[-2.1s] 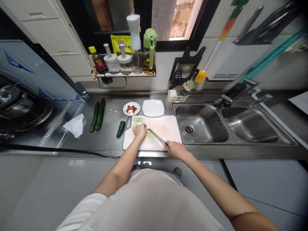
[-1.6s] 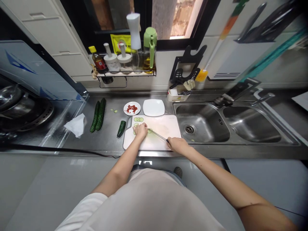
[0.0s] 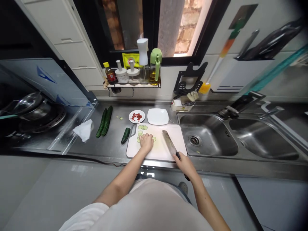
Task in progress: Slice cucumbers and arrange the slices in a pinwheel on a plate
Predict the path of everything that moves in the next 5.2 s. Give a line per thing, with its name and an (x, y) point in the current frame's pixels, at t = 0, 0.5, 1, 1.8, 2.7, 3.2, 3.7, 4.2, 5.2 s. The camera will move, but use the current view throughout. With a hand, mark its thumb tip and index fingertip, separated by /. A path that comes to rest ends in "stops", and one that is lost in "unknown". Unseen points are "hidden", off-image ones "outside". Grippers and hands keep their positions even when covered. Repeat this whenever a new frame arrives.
kitchen knife with black handle: (172, 147) (169, 146) (169, 146) (168, 145) (168, 146) (166, 153) (166, 153) (165, 152) (164, 150)
round cucumber slice: (154, 139) (153, 138) (141, 141) hidden hidden hidden hidden hidden hidden
round cucumber slice: (145, 128) (145, 128) (145, 128) (145, 127) (154, 140) stops
left hand: (153, 139)/(153, 138) (151, 139)/(152, 139) (139, 141)/(139, 140) (145, 130)/(145, 126) (152, 139)/(152, 138) (150, 136)/(150, 136) stops
right hand: (174, 154)/(175, 158) (172, 153)/(173, 156) (171, 153)/(173, 156) (171, 153)/(173, 155) (171, 153)/(173, 155) (171, 160)/(173, 162) (170, 161)/(172, 162) (169, 159)/(171, 160) (168, 157)/(170, 157)

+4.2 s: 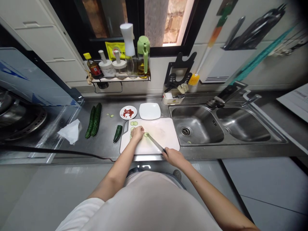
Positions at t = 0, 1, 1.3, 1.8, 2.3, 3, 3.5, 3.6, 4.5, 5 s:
kitchen knife with black handle: (159, 146) (157, 144) (157, 143) (157, 142) (158, 142) (166, 143) (164, 140) stops
round cucumber slice: (146, 135) (146, 135) (146, 135) (146, 135) (146, 135) (146, 135) (147, 134) (146, 134) (132, 140) hidden
left hand: (143, 132)/(143, 131) (143, 132)/(143, 131) (143, 132)/(143, 131) (143, 132)/(143, 131) (143, 132)/(143, 131) (143, 132)/(143, 131) (145, 134)/(145, 133) (144, 133)/(145, 133) (130, 141)/(130, 140) (133, 130)/(133, 128)
right hand: (163, 152)/(165, 153) (162, 150)/(164, 150) (162, 148)/(164, 148) (163, 148)/(165, 146) (164, 149)/(165, 148) (168, 149)/(170, 152) (166, 146)/(168, 149) stops

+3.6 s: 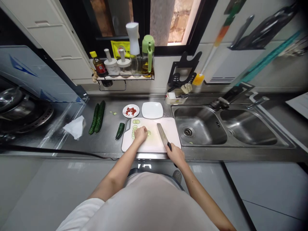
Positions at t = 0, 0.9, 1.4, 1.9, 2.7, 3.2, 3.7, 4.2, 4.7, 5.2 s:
kitchen knife with black handle: (165, 139) (165, 138) (164, 138) (165, 139) (165, 138) (164, 139) (161, 142) (159, 147) stops
round cucumber slice: (148, 133) (134, 138) hidden hidden hidden hidden hidden hidden hidden hidden
round cucumber slice: (138, 122) (138, 122) (138, 122) (138, 122) (146, 131) (148, 134) stops
left hand: (146, 132)/(147, 131) (132, 138)/(132, 137) (135, 128)/(135, 126) (137, 123)/(136, 120) (146, 130)/(147, 132) (147, 130)/(148, 131) (145, 131)/(145, 130) stops
right hand: (167, 145)/(169, 148) (167, 145)/(169, 147) (167, 145)/(169, 147) (167, 145)/(170, 147) (168, 145)/(170, 147) (168, 145)/(170, 147) (166, 151)/(169, 152) (165, 155)/(167, 156) (164, 155)/(166, 156) (163, 156)/(165, 156)

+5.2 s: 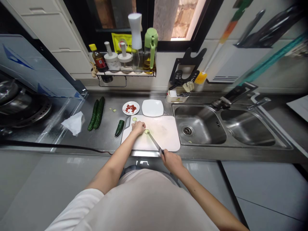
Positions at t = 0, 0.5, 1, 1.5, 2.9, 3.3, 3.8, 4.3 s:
kitchen knife with black handle: (157, 145) (156, 143) (156, 143) (155, 143) (157, 140) (157, 139) (160, 141) (168, 135)
right hand: (162, 154)/(164, 155) (161, 152)/(163, 152) (161, 151)/(163, 151) (160, 151)/(162, 151) (163, 147)/(164, 147) (164, 147)/(165, 146) (166, 148)/(167, 148) (170, 141)/(172, 143)

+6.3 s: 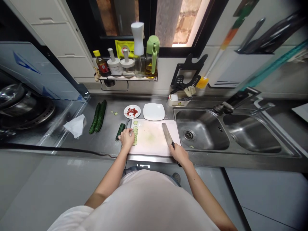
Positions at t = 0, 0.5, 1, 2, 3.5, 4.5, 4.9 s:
kitchen knife with black handle: (169, 139) (169, 139) (169, 138) (169, 139) (163, 148) (162, 146) (161, 145)
round cucumber slice: (136, 123) (136, 122) (137, 123) (150, 134) stops
left hand: (133, 132)/(132, 130) (136, 124)/(135, 121) (135, 123)/(136, 121) (147, 132)/(149, 130) stops
right hand: (171, 145)/(173, 147) (171, 145)/(173, 148) (171, 145)/(173, 147) (171, 145)/(172, 148) (168, 155)/(171, 156) (166, 152)/(168, 153) (166, 153)/(168, 153)

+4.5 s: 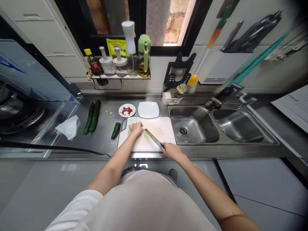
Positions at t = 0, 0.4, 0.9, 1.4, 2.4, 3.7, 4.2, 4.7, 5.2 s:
right hand: (161, 147)/(164, 148) (161, 148)/(163, 148) (161, 147)/(163, 147) (161, 147)/(163, 147) (162, 144)/(164, 143) (161, 146)/(163, 146) (163, 152)/(166, 153) (166, 151)/(168, 155) (165, 153)/(167, 156)

